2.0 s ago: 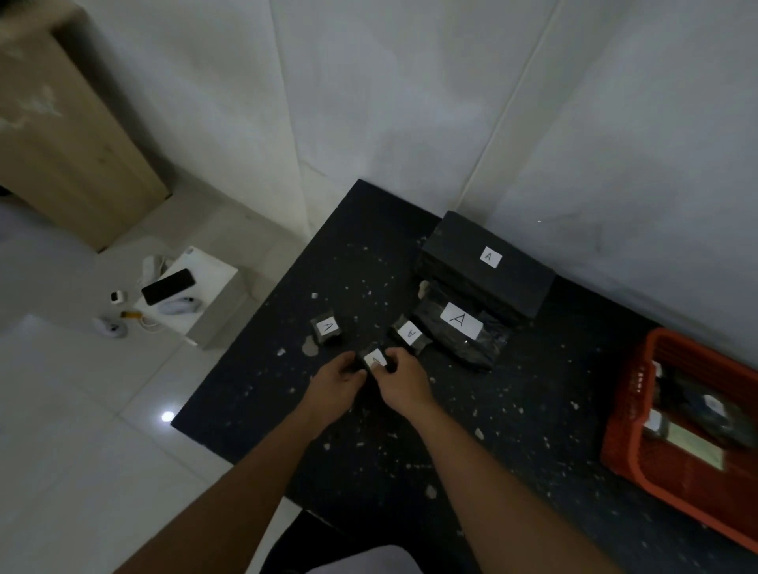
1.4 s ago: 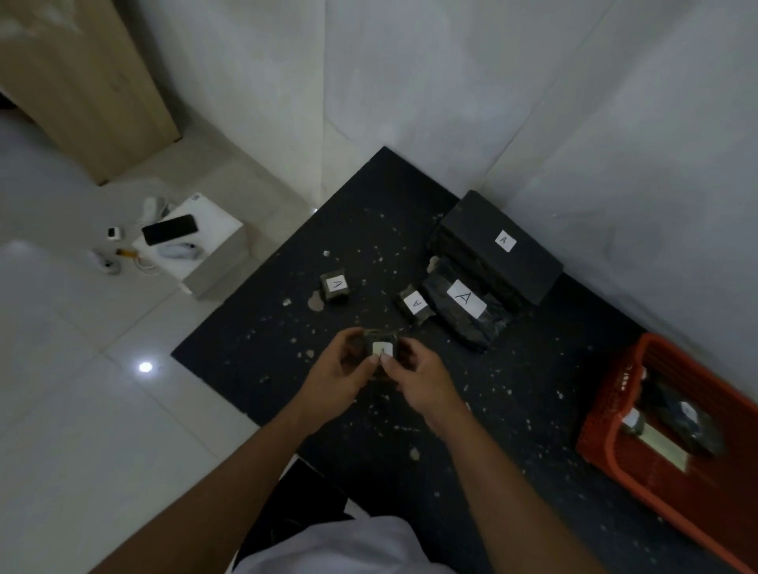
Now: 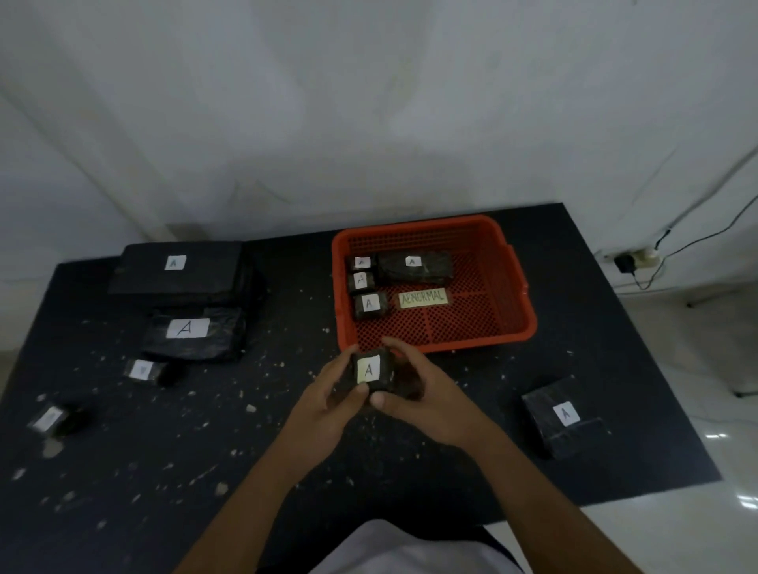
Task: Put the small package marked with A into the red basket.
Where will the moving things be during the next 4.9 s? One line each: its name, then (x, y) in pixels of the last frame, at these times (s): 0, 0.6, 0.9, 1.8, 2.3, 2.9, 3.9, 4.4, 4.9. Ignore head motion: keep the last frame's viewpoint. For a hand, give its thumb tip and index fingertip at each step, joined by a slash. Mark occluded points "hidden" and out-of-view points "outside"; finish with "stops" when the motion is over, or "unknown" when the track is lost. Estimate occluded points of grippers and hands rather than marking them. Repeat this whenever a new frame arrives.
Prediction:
small black package with yellowish A label: (374, 369) (399, 379) (412, 375) (425, 369) (422, 315) (398, 286) stops
left hand: (366, 386)/(361, 344) (397, 392)/(399, 358) (404, 389)/(402, 359) (407, 372)/(406, 354) (368, 331)/(363, 316) (350, 333)/(341, 298) (282, 352)/(265, 327) (128, 398)/(119, 381) (110, 395)/(110, 384)
right hand: (375, 391)/(378, 347) (394, 396)/(399, 367) (409, 403)/(415, 358) (417, 384)/(422, 355) (411, 322)/(424, 310) (374, 280)/(399, 287) (333, 290)/(337, 285) (161, 357)/(173, 341) (122, 400)/(143, 361)

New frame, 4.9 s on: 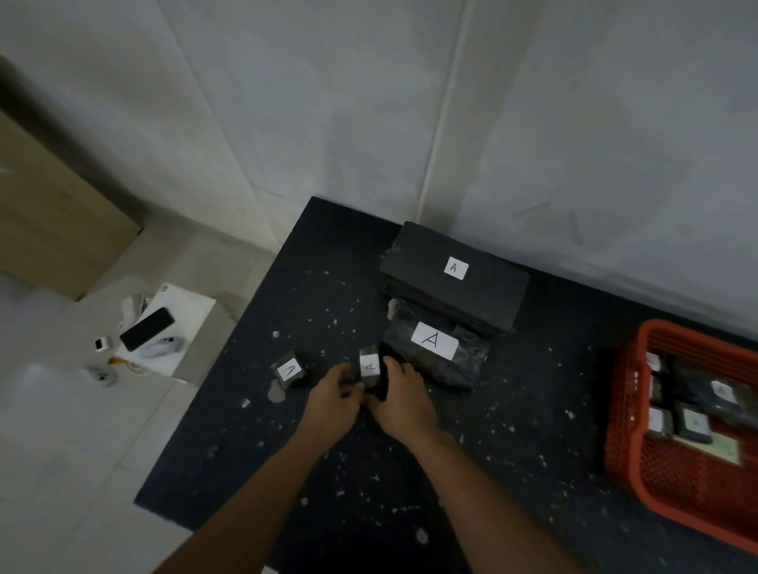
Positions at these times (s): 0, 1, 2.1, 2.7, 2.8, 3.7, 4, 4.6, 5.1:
small oblong black package marked A: (370, 367) (497, 473) outside outside outside outside outside outside outside
left hand: (359, 386)/(354, 367) (482, 487)/(482, 446) outside outside outside outside outside outside (725, 501)/(704, 464)
right hand: (364, 394)/(384, 355) (528, 479)/(517, 454) outside outside outside outside outside outside outside

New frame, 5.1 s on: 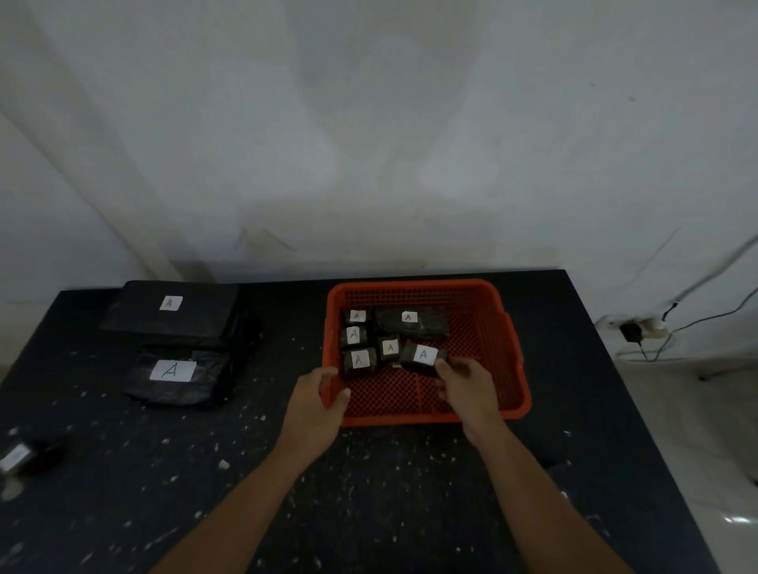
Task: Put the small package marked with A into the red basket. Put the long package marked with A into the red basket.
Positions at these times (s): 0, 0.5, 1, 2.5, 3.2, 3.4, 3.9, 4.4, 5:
long black package with big A label: (179, 375) (179, 375) (179, 375) (169, 389) (225, 437) (279, 447) (345, 431) (358, 441) (367, 433)
left hand: (347, 389)/(339, 369) (331, 404)/(331, 365) (309, 409)/(293, 377) (127, 386)/(120, 386) (186, 438)/(185, 410) (246, 446)/(238, 417) (317, 435)/(300, 404) (353, 486)/(306, 400) (325, 448)/(325, 430)
right hand: (438, 359)/(441, 362) (428, 346)/(430, 355) (413, 345)/(419, 341) (189, 373)/(217, 360) (252, 422)/(270, 408) (312, 431)/(324, 417) (364, 472)/(403, 391) (378, 463)/(397, 409) (411, 438)/(410, 425)

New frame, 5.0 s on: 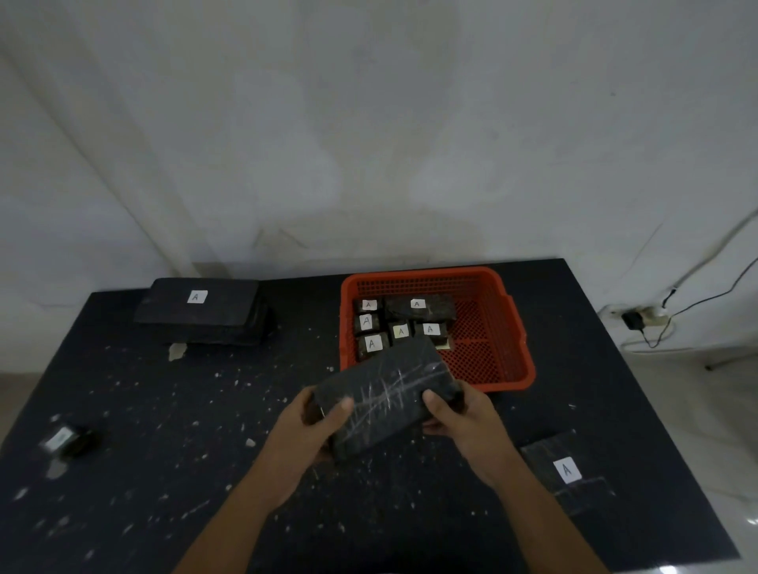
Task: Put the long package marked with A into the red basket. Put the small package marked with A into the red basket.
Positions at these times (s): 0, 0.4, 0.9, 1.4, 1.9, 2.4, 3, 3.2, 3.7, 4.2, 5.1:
long black package with big A label: (385, 396) (382, 400) (388, 419) (390, 397) (414, 388) (436, 355) (432, 366) (431, 365) (428, 367) (429, 364) (433, 360)
left hand: (350, 402)/(348, 393) (356, 412)/(342, 389) (366, 449)/(368, 389) (361, 410)/(345, 388) (352, 393)/(348, 379) (357, 381)/(349, 364) (365, 378)/(358, 361) (365, 378)/(356, 358) (367, 379)/(364, 358) (362, 383)/(357, 361) (154, 430)/(144, 412)
right hand: (425, 399)/(424, 391) (420, 401)/(422, 392) (427, 398)/(421, 399) (426, 404)/(423, 390) (448, 390)/(450, 372) (462, 347)/(462, 339) (456, 359)/(459, 368) (440, 355)/(464, 343) (403, 379)/(438, 336) (412, 370)/(440, 340) (206, 385)/(225, 364)

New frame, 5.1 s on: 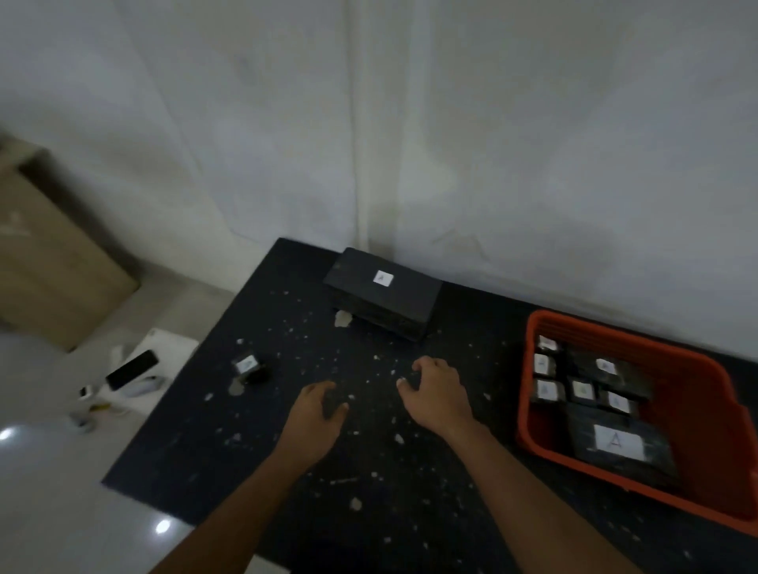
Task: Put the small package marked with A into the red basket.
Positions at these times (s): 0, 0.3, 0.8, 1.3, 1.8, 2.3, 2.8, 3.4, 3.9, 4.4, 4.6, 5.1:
small black cube package marked A: (249, 368) (249, 368) (247, 367) (282, 378) (313, 407) (390, 440) (510, 474) (660, 514) (695, 502) (677, 480) (680, 461) (681, 432)
left hand: (347, 404)/(334, 380) (260, 395)/(251, 373) (248, 377)/(237, 353) (279, 395)/(274, 374) (304, 405)/(299, 392) (382, 455)/(395, 429) (503, 480)/(513, 456) (669, 518)/(692, 497) (714, 513)/(718, 507) (687, 487)/(688, 465) (684, 485)/(679, 445) (641, 429)/(657, 398)
right hand: (399, 380)/(412, 363) (307, 372)/(323, 353) (265, 376)/(282, 360) (291, 386)/(303, 375) (314, 413)/(328, 394) (389, 449)/(384, 448) (507, 501)/(511, 463) (662, 543)/(660, 488) (709, 517)/(688, 501) (704, 504)/(683, 480) (717, 480)/(696, 454) (692, 450)/(687, 419)

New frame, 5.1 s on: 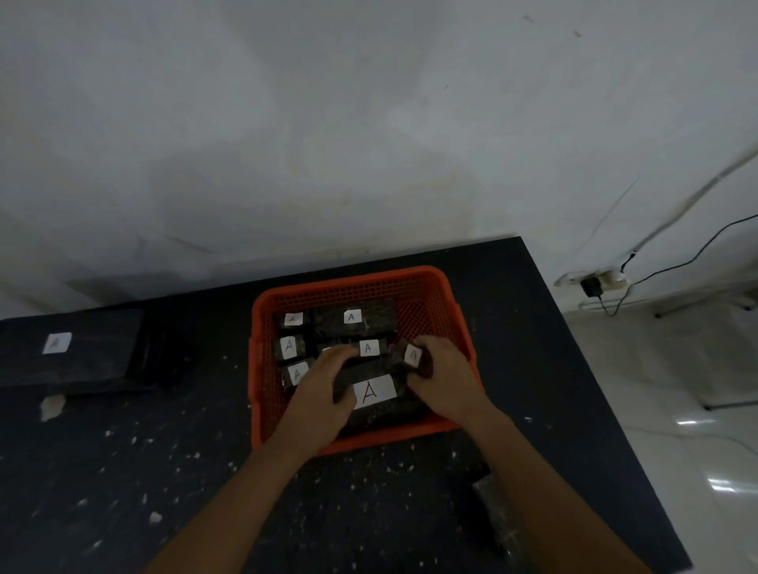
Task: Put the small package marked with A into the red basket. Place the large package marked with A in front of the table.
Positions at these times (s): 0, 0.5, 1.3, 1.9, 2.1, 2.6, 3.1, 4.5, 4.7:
small black cube package marked A: (411, 356) (412, 336) stops
large black box package marked A: (66, 352) (66, 352) (66, 352) (66, 352) (67, 351) (25, 405) (102, 533) outside outside
left hand: (352, 388)/(359, 348) (328, 390)/(329, 356) (160, 425)/(147, 390) outside outside outside outside outside/(158, 544) outside/(163, 516)
right hand: (415, 375)/(409, 344) (421, 357)/(414, 329) (235, 376)/(256, 339) (92, 335)/(158, 315) (101, 327)/(149, 318) (65, 361)/(129, 362) (179, 488)/(214, 465) (214, 526)/(214, 523) (182, 545)/(212, 495)

